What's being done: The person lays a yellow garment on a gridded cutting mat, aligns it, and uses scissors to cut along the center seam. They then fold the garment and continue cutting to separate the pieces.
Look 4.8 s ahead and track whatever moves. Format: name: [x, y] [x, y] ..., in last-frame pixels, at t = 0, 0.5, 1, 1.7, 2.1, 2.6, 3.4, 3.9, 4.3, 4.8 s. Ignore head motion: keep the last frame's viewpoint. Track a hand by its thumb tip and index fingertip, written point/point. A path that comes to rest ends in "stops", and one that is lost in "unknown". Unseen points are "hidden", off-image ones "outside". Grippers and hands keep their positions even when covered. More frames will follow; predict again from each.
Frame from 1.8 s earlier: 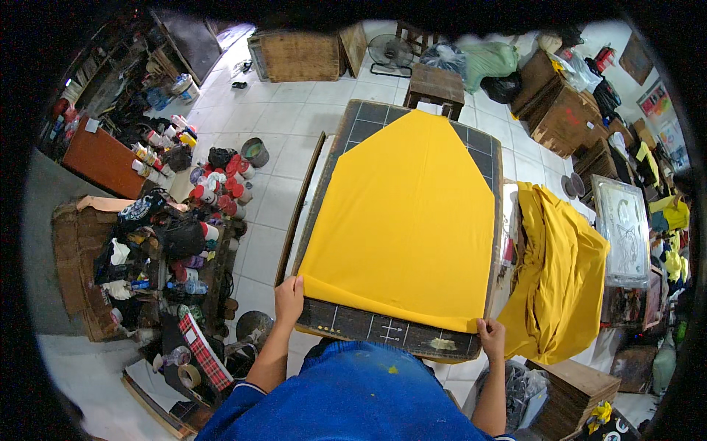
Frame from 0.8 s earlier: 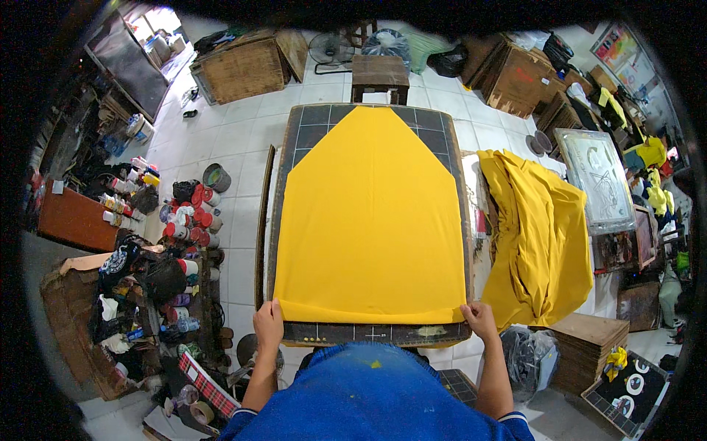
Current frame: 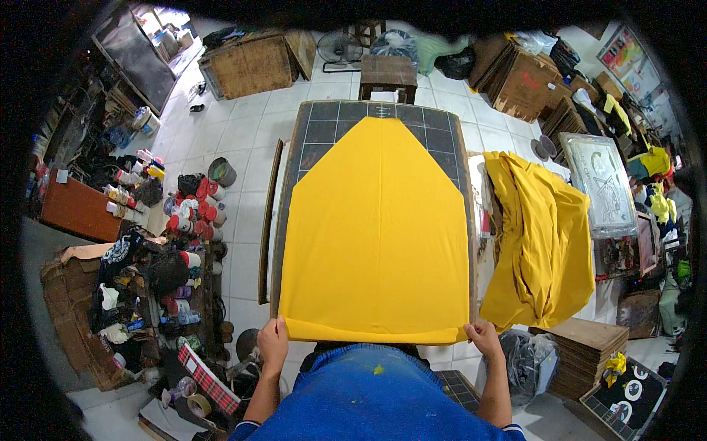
left hand: [281, 318]/[279, 330] [280, 324]/[278, 335] [278, 329]/[283, 334] [283, 333]/[281, 334] [364, 341]/[368, 317] [344, 282]/[343, 253] [381, 219]/[380, 195] [375, 145]/[370, 127] [344, 184]/[332, 163] [307, 306]/[286, 286]
right hand: [465, 326]/[468, 337] [464, 332]/[468, 343] [464, 335]/[462, 342] [467, 337]/[471, 340] [402, 348]/[402, 326] [416, 302]/[411, 277] [395, 230]/[381, 216] [381, 148]/[379, 131] [410, 180]/[417, 162] [443, 282]/[454, 262]

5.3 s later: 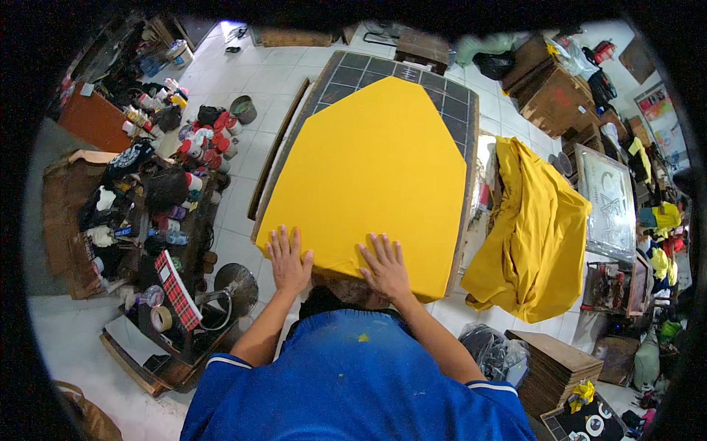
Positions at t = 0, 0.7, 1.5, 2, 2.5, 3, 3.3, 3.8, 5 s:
black gridded board: [275, 147] [294, 152] [268, 186] [262, 204] [322, 140] [394, 168] [381, 163] [378, 163] [386, 169]
left hand: [311, 254]/[296, 229] [262, 202]/[268, 208] [242, 282]/[240, 278] [243, 295]/[252, 307] [221, 231]/[230, 246] [280, 211]/[278, 222] [272, 202]/[268, 210] [270, 206]/[268, 210] [266, 252]/[253, 216]
right hand: [363, 269]/[364, 245] [433, 246]/[448, 232] [253, 136]/[273, 134] [255, 166]/[262, 168] [484, 234]/[461, 225] [499, 279]/[491, 291] [488, 264]/[482, 279] [476, 269]/[472, 274] [425, 296]/[450, 269]

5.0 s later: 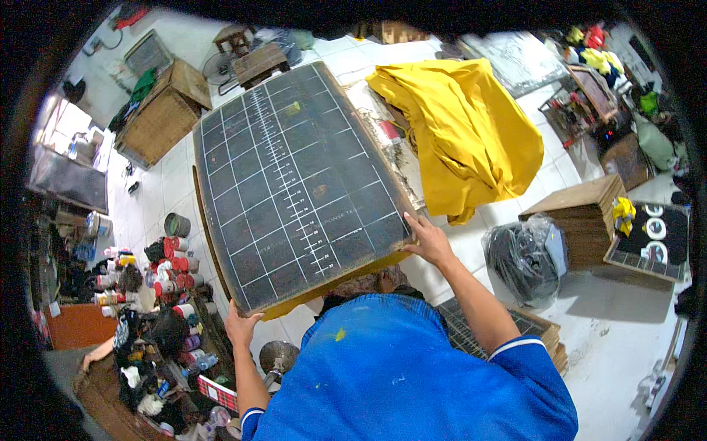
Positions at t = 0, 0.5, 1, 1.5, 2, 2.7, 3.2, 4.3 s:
yellow fabric panel: [464, 132] [461, 133] [461, 136] [464, 64] [208, 143] [182, 129] [223, 96] [256, 108]
left hand: [262, 317]/[232, 299] [247, 293]/[222, 288] [261, 260]/[246, 250] [309, 40]/outside unknown
right hand: [406, 249]/[407, 211] [477, 188]/[486, 189] [519, 178]/[515, 178] outside [249, 71]/[249, 74] [240, 13]/[261, 1] unknown

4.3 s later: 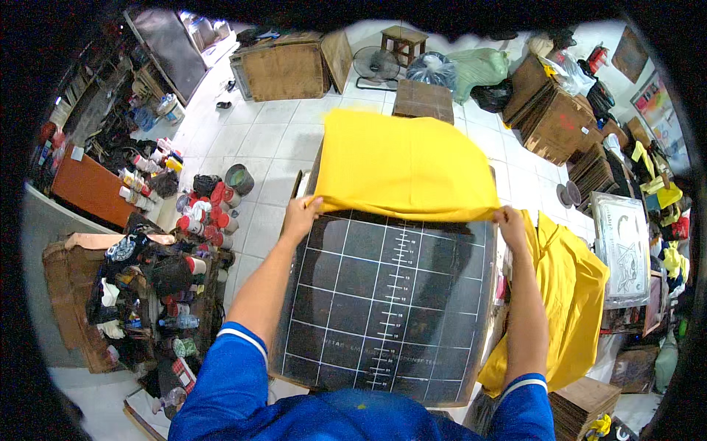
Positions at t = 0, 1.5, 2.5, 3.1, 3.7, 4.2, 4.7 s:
yellow fabric panel: [407, 168] [397, 250] [392, 263] [391, 268] [391, 276] [389, 282] [388, 286]
left hand: [317, 196]/[319, 201] [280, 316]/[286, 321] [278, 338]/[281, 344] [278, 343]/[282, 348] [276, 355]/[277, 361] [275, 364]/[278, 367] [275, 367]/[274, 373]
right hand: [501, 210]/[502, 213] [474, 349]/[473, 357] [471, 368]/[470, 374] [467, 370]/[469, 378] [465, 383]/[465, 391] [462, 389]/[464, 397] [460, 391]/[462, 399]

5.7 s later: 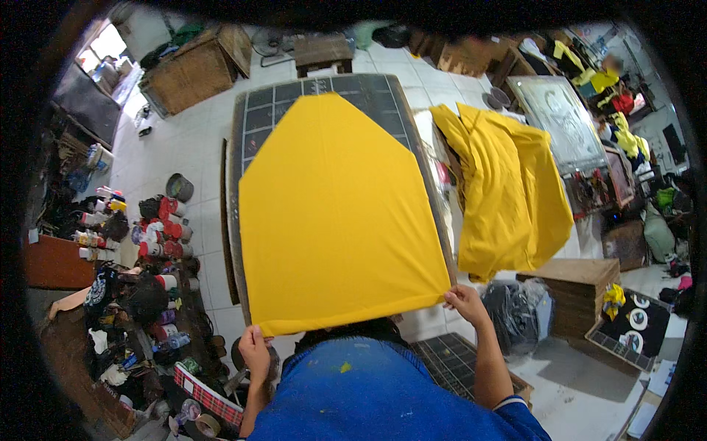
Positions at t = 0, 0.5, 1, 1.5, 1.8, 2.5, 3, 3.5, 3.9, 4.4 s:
left hand: [256, 327]/[264, 332] [262, 331]/[263, 329] [274, 332]/[268, 326] [261, 267]/[242, 246] [331, 266]/[321, 238] [298, 208]/[285, 185] [273, 197]/[258, 179] [273, 195]/[258, 176] [279, 240]/[261, 219] [307, 301]/[286, 277]
right hand: [446, 294]/[447, 298] [453, 291]/[453, 298] [451, 298]/[452, 298] [391, 289]/[388, 262] [394, 252]/[396, 224] [337, 212]/[333, 184] [297, 129]/[293, 111] [357, 151]/[363, 130] [413, 248]/[428, 226] [347, 286]/[344, 258]

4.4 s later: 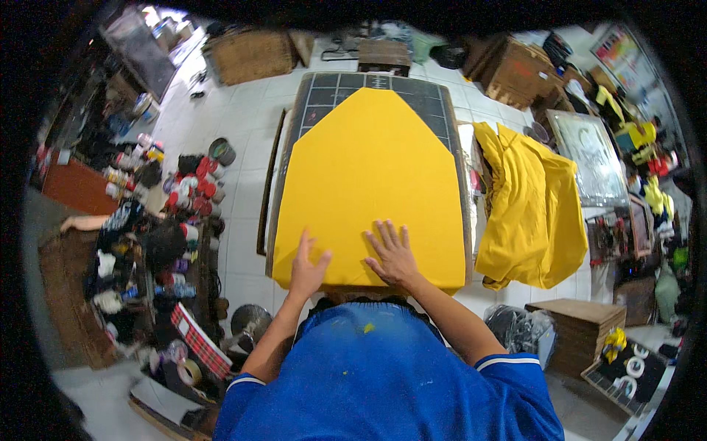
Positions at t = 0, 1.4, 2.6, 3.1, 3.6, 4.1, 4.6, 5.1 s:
black gridded board: [268, 182] [268, 182] [272, 262] [265, 240] [328, 176] [391, 179] [371, 174] [369, 176]
left hand: [334, 257]/[319, 232] outside/[410, 413] [297, 341]/[287, 335] [287, 353]/[284, 344] [247, 288]/[255, 295] [293, 245]/[291, 248] [282, 238]/[277, 234] [284, 244]/[270, 237]
right hand: [371, 258]/[374, 231] [423, 237]/[439, 220] [239, 210]/[258, 191] [278, 194]/[269, 175] [471, 228]/[469, 232] [514, 246]/[507, 252] [491, 238]/[485, 248] [471, 258]/[474, 258]

